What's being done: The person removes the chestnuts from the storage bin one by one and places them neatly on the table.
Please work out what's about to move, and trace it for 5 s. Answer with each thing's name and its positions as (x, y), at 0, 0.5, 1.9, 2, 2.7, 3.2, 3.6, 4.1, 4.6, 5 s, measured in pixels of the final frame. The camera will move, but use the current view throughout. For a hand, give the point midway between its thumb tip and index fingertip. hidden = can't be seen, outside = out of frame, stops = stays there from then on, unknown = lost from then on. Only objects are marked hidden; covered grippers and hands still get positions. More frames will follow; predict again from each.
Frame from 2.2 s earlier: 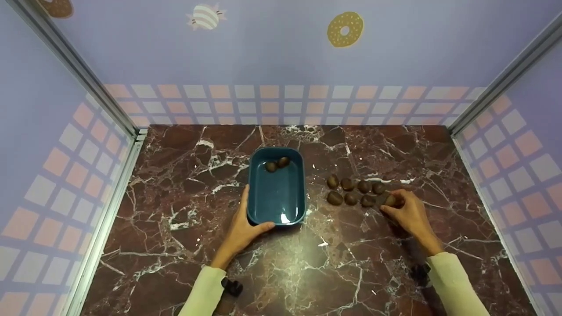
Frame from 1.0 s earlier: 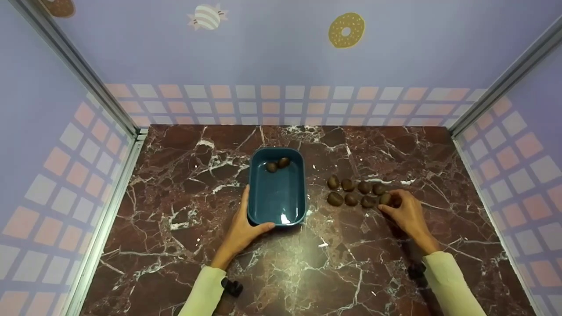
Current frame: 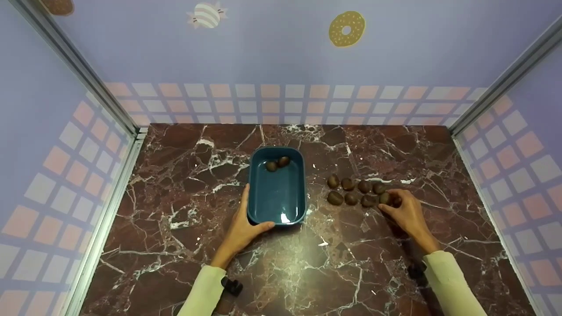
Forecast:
right hand: (380, 195) (381, 193) (346, 175) (342, 174) (311, 165) (290, 163) (280, 165) (274, 165) (269, 163) (265, 169)

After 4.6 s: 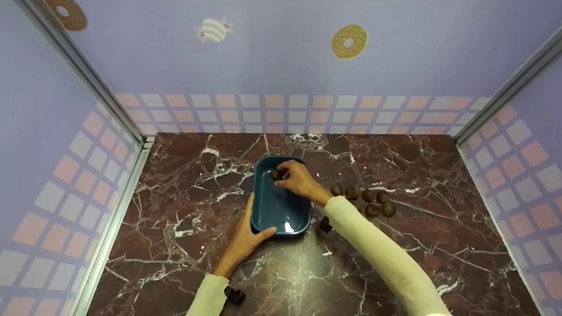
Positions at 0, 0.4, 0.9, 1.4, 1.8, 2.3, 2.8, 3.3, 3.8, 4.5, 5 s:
brown chestnut: (276, 175) (274, 180) (267, 195) (266, 197) (269, 197) (279, 197) (293, 197) (308, 195) (327, 188) (348, 178) (350, 177)
right hand: (273, 172) (269, 178) (264, 193) (264, 196) (265, 195) (276, 194) (290, 194) (305, 193) (325, 186) (347, 175) (349, 174)

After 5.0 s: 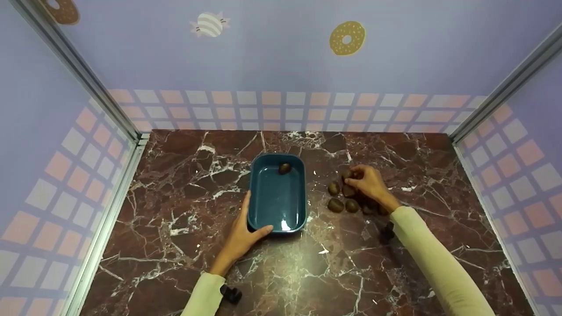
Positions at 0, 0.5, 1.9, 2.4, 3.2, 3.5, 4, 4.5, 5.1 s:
brown chestnut: (284, 168) (284, 168) (284, 168) (284, 168) (284, 168) (284, 168) (275, 170) (269, 169) (262, 171)
right hand: (345, 172) (344, 173) (306, 169) (291, 171) (277, 172) (275, 173) (269, 175) (270, 174) (265, 172)

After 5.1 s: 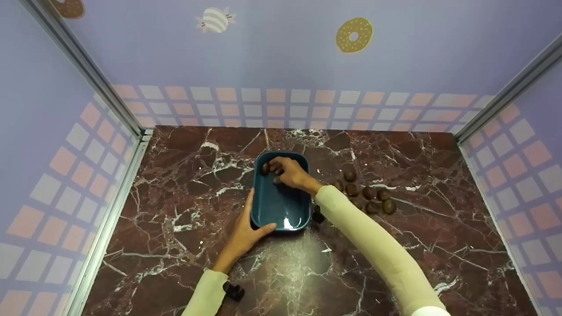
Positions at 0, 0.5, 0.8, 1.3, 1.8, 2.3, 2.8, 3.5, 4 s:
brown chestnut: (266, 169) (264, 181) (261, 190) (267, 197) (278, 203) (296, 208) (319, 194) (356, 173) (368, 175)
right hand: (269, 169) (262, 179) (259, 190) (262, 194) (273, 201) (292, 207) (316, 191) (352, 171) (363, 172)

